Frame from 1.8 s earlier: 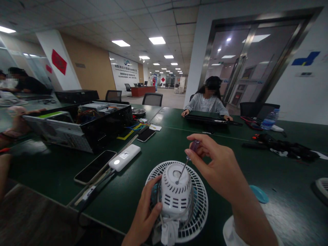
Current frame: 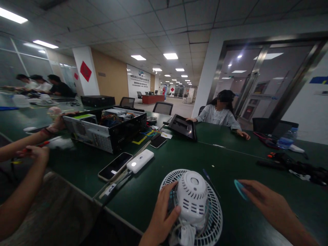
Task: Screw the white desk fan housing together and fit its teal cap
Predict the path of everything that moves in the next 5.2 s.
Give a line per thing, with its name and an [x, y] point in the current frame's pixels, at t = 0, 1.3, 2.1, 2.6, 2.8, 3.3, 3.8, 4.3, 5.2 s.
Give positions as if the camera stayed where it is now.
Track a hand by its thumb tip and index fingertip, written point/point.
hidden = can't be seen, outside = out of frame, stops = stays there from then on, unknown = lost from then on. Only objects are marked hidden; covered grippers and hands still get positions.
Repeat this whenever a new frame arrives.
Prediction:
teal round cap: [240, 189] [194, 181] stops
right hand: [242, 188]/[236, 184] [195, 180]/[192, 185] [190, 177]/[189, 177] [200, 181]/[192, 179] [200, 186]/[192, 182] [190, 175]/[186, 171] [203, 183]/[192, 180] [189, 180]/[192, 178] [199, 189]/[191, 180]

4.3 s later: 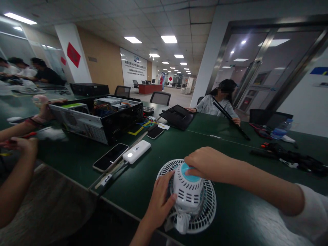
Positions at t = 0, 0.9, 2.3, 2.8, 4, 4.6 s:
right hand: [186, 172]/[189, 169] [196, 180]/[188, 171] [187, 162]/[192, 166] [196, 177]/[192, 173] [193, 177]/[191, 170] [194, 171]/[192, 171]

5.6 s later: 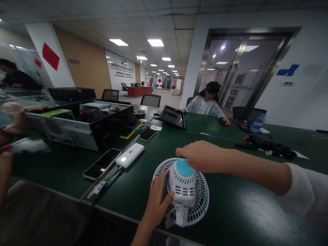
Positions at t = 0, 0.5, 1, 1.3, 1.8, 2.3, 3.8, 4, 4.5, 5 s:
white desk fan: [182, 190] [182, 190] [182, 190] [183, 190] [187, 192] [224, 198] [270, 164] [268, 164] [192, 170] [182, 181]
teal round cap: [184, 167] [186, 169] [186, 167] [186, 167] [198, 171] [257, 184] [287, 193] [282, 192] [268, 189] [256, 187]
left hand: [171, 191]/[169, 172] [172, 190]/[169, 173] [173, 193]/[170, 173] [173, 192]/[169, 173] [167, 181]/[162, 177] [207, 195]/[191, 182] [283, 176]/[278, 165] [263, 162]/[256, 154] [180, 168]/[173, 162] [167, 179]/[162, 171]
right hand: [184, 160]/[182, 159] [187, 173]/[184, 168] [185, 159]/[189, 161] [192, 169]/[187, 166] [195, 167]/[198, 169] [258, 182]/[256, 184] [286, 186]/[275, 183] unknown

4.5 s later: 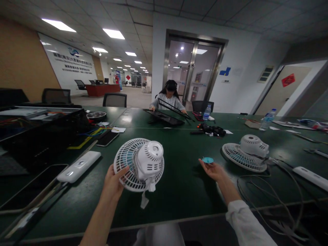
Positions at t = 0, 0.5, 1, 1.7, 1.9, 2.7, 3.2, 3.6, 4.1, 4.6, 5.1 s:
white desk fan: [142, 164] [136, 176] [132, 176] [131, 179] stops
purple-handled screwdriver: [156, 155] [156, 155] [156, 155] [156, 155] [156, 155] [156, 155] [156, 155] [154, 151] [137, 142] [130, 147] [131, 147]
teal round cap: [204, 162] [197, 162] [194, 163] [185, 163] stops
left hand: [131, 165]/[124, 162] [120, 179]/[116, 173] [137, 169]/[126, 154] [137, 175]/[128, 157] [137, 176]/[127, 158] [138, 176]/[128, 157] [137, 177]/[127, 158] stops

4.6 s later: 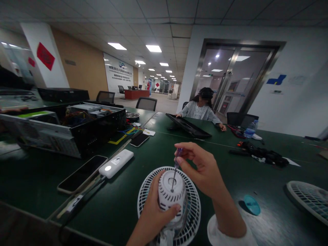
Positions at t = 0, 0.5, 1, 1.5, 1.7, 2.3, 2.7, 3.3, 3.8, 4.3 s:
purple-handled screwdriver: [177, 161] [177, 161] [177, 161] [178, 162] [178, 162] [176, 167] [177, 168] [176, 176] [176, 167] [175, 169]
right hand: [178, 159]/[173, 148] [179, 157]/[174, 147] [179, 157]/[174, 146] [180, 159]/[175, 149] [180, 160]/[175, 150] [175, 165]/[172, 156] [180, 163]/[172, 155] [176, 163]/[170, 154] [176, 160]/[167, 148] [175, 164]/[166, 152]

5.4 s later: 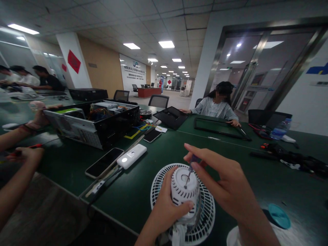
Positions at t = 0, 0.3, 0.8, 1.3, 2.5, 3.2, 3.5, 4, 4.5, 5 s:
purple-handled screwdriver: [192, 166] [191, 166] [193, 167] [190, 168] [197, 167] [193, 160] [195, 157] [197, 159] [198, 158] [196, 165]
right hand: [194, 162]/[182, 148] [194, 162]/[181, 147] [196, 162]/[184, 151] [190, 161]/[181, 149] [190, 159]/[184, 149] [191, 160]/[185, 144] [192, 158]/[186, 142] [195, 161]/[187, 145] [197, 160]/[188, 145] [198, 163]/[185, 148]

